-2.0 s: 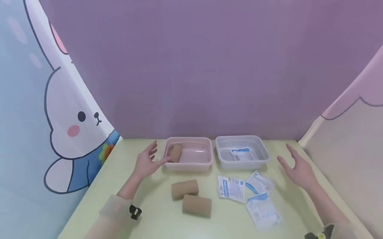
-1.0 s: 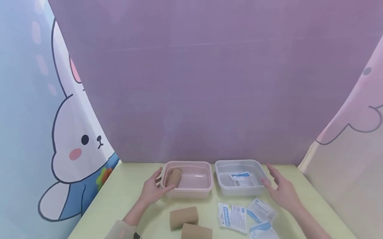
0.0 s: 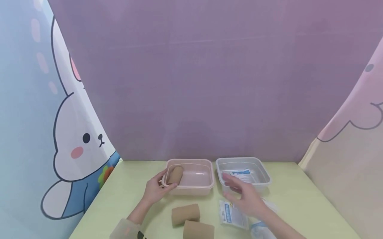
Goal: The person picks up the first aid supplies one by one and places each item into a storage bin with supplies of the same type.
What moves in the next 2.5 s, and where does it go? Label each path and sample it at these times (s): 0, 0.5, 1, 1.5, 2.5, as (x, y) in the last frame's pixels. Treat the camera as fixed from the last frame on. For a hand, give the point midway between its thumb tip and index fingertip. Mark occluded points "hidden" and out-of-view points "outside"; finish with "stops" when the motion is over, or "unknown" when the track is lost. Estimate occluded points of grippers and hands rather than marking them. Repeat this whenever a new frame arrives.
right hand: (222, 183) (207, 196) (198, 209) (192, 219) (192, 232)

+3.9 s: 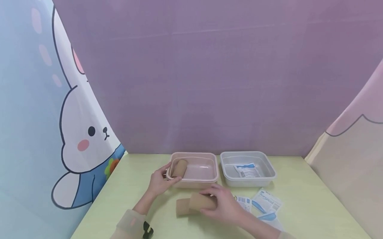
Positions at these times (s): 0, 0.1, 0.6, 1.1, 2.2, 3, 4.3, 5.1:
tan bandage roll: (203, 202) (203, 201) (204, 193) (203, 186) (203, 178) (202, 173) (202, 165) (199, 164)
right hand: (199, 202) (198, 201) (200, 192) (199, 186) (199, 178) (199, 173) (199, 166) (196, 165)

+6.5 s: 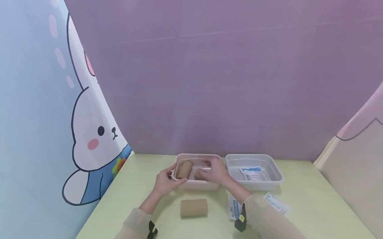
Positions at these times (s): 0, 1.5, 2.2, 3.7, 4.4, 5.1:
right hand: (199, 167) (194, 170) (187, 182) (188, 199) (189, 204) (190, 209)

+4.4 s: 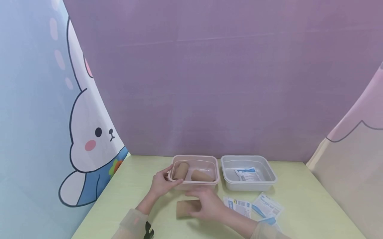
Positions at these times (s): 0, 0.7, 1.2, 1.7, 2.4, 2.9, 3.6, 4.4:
tan bandage roll: (189, 208) (189, 209) (190, 202) (198, 173) (197, 166) (199, 165) (197, 165) (196, 168)
right hand: (185, 204) (186, 209) (187, 201) (195, 174) (195, 167) (196, 165) (194, 166) (194, 168)

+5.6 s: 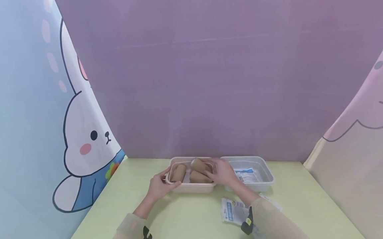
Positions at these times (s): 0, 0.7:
right hand: (203, 166) (214, 165)

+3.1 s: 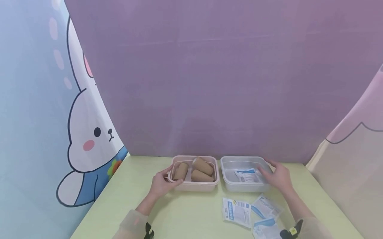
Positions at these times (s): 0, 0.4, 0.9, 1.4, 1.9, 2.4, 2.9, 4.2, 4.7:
left hand: (176, 173) (175, 173) (175, 173) (182, 169) (218, 182) (241, 209) (245, 214) (241, 217) (246, 212)
right hand: (261, 162) (264, 170) (266, 173) stops

